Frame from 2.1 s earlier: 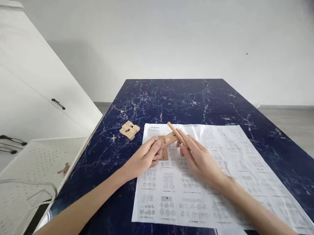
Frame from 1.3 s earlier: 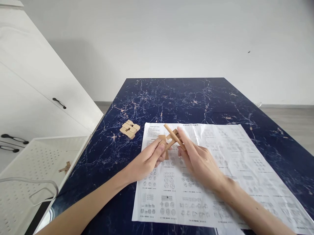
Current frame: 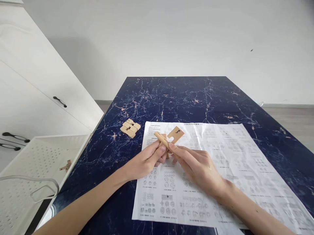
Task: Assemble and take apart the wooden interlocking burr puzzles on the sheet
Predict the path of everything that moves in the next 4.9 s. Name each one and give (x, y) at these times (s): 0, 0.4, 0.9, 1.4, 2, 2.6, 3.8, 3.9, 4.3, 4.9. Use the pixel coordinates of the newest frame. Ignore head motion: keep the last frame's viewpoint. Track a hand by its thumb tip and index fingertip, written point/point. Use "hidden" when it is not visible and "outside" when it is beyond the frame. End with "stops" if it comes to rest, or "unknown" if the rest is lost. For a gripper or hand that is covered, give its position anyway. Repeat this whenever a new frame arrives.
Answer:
flat slotted wooden piece marked 3: (170, 139) (156, 125) (161, 129) (161, 129) (167, 136) (183, 164) (181, 168) stops
flat slotted wooden piece marked 2: (164, 142) (155, 129) (158, 133) (159, 133) (163, 138) (178, 162) (173, 161) (173, 162) (172, 162) (173, 158)
flat notched wooden piece marked 1: (166, 153) (166, 153) (169, 151) (180, 142) (194, 123) (194, 150) (189, 157) (188, 159) (186, 161) (178, 162)
left hand: (168, 146)/(170, 156) (158, 132)/(158, 142) (158, 136)/(158, 147) (158, 137)/(158, 147) (162, 143)/(161, 149) (173, 166)/(171, 170) (173, 156)/(171, 161) (173, 157)/(172, 162) (175, 157)/(172, 163) (173, 155)/(172, 160)
right hand: (183, 156)/(169, 141) (173, 154)/(170, 141) (168, 159)/(169, 156) (181, 144)/(179, 144) (200, 126)/(194, 129) (198, 133)/(191, 138) (191, 139)/(185, 143) (190, 141)/(184, 144) (189, 141)/(183, 143) (181, 144)/(176, 148)

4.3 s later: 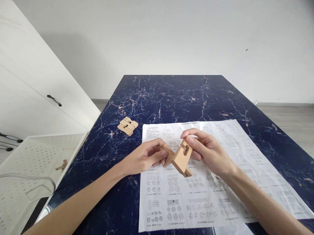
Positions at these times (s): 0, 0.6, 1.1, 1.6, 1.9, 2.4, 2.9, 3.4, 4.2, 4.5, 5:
flat slotted wooden piece marked 3: (178, 164) (179, 164) (181, 162) (173, 160) (170, 162) (169, 163) (169, 160) (201, 119) (231, 120) stops
flat slotted wooden piece marked 2: (169, 158) (169, 153) (168, 162) (165, 152) (163, 150) (164, 148) (163, 147) (199, 120) (231, 120) stops
flat notched wooden piece marked 1: (183, 156) (175, 158) (176, 153) (171, 147) (168, 148) (165, 153) (165, 151) (198, 119) (230, 118) stops
notched wooden block marked 1: (125, 130) (125, 130) (125, 130) (125, 130) (125, 130) (125, 130) (125, 130) (125, 130) (125, 130) (129, 129) (159, 156)
notched wooden block marked 2: (128, 126) (128, 126) (128, 126) (128, 126) (128, 126) (128, 126) (128, 126) (128, 126) (128, 126) (133, 126) (167, 153)
notched wooden block marked 3: (132, 122) (132, 122) (132, 122) (132, 122) (132, 122) (132, 122) (132, 122) (132, 122) (132, 122) (135, 123) (175, 154)
left hand: (171, 153)/(169, 159) (170, 151)/(168, 156) (172, 151)/(167, 158) (167, 144)/(167, 152) (163, 139)/(166, 152) (161, 139)/(161, 153) (162, 136)/(160, 150) (157, 131)/(158, 139) (142, 128)/(129, 114) (139, 127)/(132, 115) (177, 174)/(174, 137)
right hand: (185, 137)/(179, 139) (177, 141)/(173, 145) (178, 138)/(174, 144) (174, 139)/(171, 146) (172, 141)/(169, 147) (167, 145)/(168, 149) (169, 147)/(174, 153) (205, 121)/(209, 125) (187, 133)/(186, 129) (182, 138)/(179, 136) (180, 139)/(178, 138)

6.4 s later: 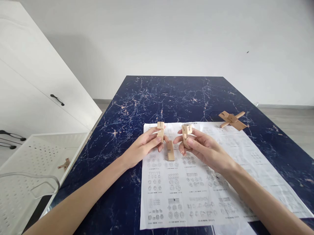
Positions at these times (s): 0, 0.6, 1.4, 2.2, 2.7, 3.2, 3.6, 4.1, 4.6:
notched wooden block marked 1: (160, 132) (164, 145) (169, 135) (173, 147) (171, 156) (173, 153) (164, 139) (171, 149) (171, 149)
notched wooden block marked 3: (187, 136) (184, 133) (175, 143) (174, 143) (171, 148) (172, 149) (163, 135) (170, 145) (171, 144)
left hand: (164, 137)/(169, 135) (171, 145)/(167, 147) (174, 146)/(178, 142) (179, 159)/(178, 138) (171, 147)/(173, 145) (181, 161)/(177, 144) (175, 150)/(168, 134) (181, 167)/(174, 141) (182, 166)/(174, 142)
right hand: (186, 138)/(179, 136) (190, 131)/(180, 131) (179, 143)/(177, 144) (178, 144)/(182, 149) (175, 146)/(180, 155) (175, 141)/(183, 157) (183, 137)/(180, 139) (177, 146)/(177, 154) (177, 147)/(174, 149)

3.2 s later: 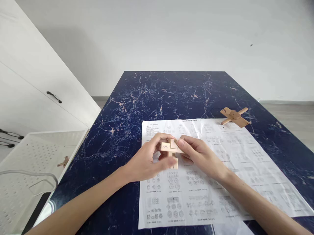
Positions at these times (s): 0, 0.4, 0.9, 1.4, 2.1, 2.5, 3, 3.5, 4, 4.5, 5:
notched wooden block marked 1: (172, 153) (163, 138) (170, 149) (170, 148) (170, 149) (171, 149) (168, 143) (157, 131) (163, 136) (165, 138) (166, 142)
notched wooden block marked 2: (169, 149) (169, 149) hidden hidden hidden hidden hidden (175, 151) (182, 137) (177, 139) (172, 141)
notched wooden block marked 3: (171, 148) (162, 133) (169, 143) (169, 143) (170, 143) (170, 143) (167, 139) (155, 126) (162, 131) (164, 134) (164, 136)
left hand: (180, 160)/(176, 143) (174, 149)/(166, 132) (180, 167)/(173, 139) (181, 166)/(173, 141) (183, 168)/(174, 142) (182, 168)/(173, 143) (179, 158)/(170, 136) (170, 140)/(158, 121) (173, 147)/(163, 127) (175, 151)/(165, 127) (175, 154)/(168, 130)
right hand: (174, 140)/(183, 155) (183, 135)/(179, 137) (176, 145)/(177, 153) (176, 146)/(174, 147) (176, 146)/(175, 149) (177, 145)/(176, 151) (177, 143)/(174, 142) (170, 163)/(168, 141) (182, 133)/(179, 135) (179, 142)/(175, 138) (180, 143)/(175, 140)

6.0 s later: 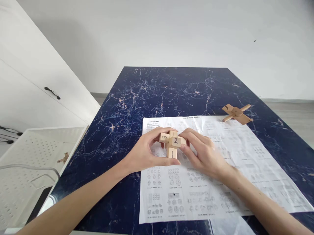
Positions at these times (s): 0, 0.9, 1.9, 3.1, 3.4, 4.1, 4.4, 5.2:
notched wooden block marked 1: (172, 146) (218, 115) (220, 120) stops
notched wooden block marked 2: (175, 142) (219, 116) (221, 120) stops
notched wooden block marked 3: (171, 139) (220, 116) (220, 120) stops
left hand: (180, 165)/(179, 134) (168, 135)/(166, 130) (170, 148)/(166, 153) (169, 148)/(169, 148) (169, 148)/(169, 149) (171, 148)/(169, 150) (171, 148)/(169, 151) (171, 150)/(172, 152)
right hand: (179, 144)/(177, 145) (212, 114)/(208, 118) (171, 142)/(172, 150) (172, 143)/(171, 149) (172, 143)/(171, 149) (172, 140)/(178, 153) (171, 141)/(178, 153) (178, 137)/(180, 147)

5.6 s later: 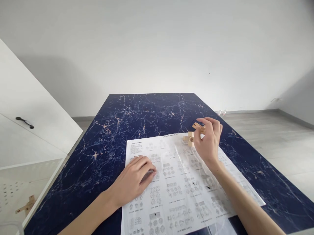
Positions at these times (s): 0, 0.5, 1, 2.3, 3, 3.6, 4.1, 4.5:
flat slotted wooden piece marked 3: (199, 127) (201, 128) (195, 122) (147, 164) (146, 161) (145, 162) (149, 166) (147, 163)
flat slotted wooden piece marked 2: (203, 130) (203, 129) (193, 121) (149, 167) (150, 169) (147, 161) (148, 171) (147, 169)
flat notched wooden piece marked 1: (202, 129) (202, 129) (191, 120) (152, 163) (153, 160) (151, 159) (153, 164) (153, 162)
left hand: (154, 172)/(156, 174) (154, 173)/(156, 176) (152, 174)/(155, 177) (155, 181)/(148, 149) (156, 187)/(149, 151) (153, 174)/(145, 145) (152, 178)/(151, 150) (156, 188)/(148, 145)
right hand: (199, 127)/(195, 121) (199, 127)/(199, 125) (199, 124)/(199, 121) (158, 162)/(152, 164) (158, 163)/(155, 165) (162, 161)/(158, 152) (158, 164)/(165, 175) (160, 161)/(164, 174)

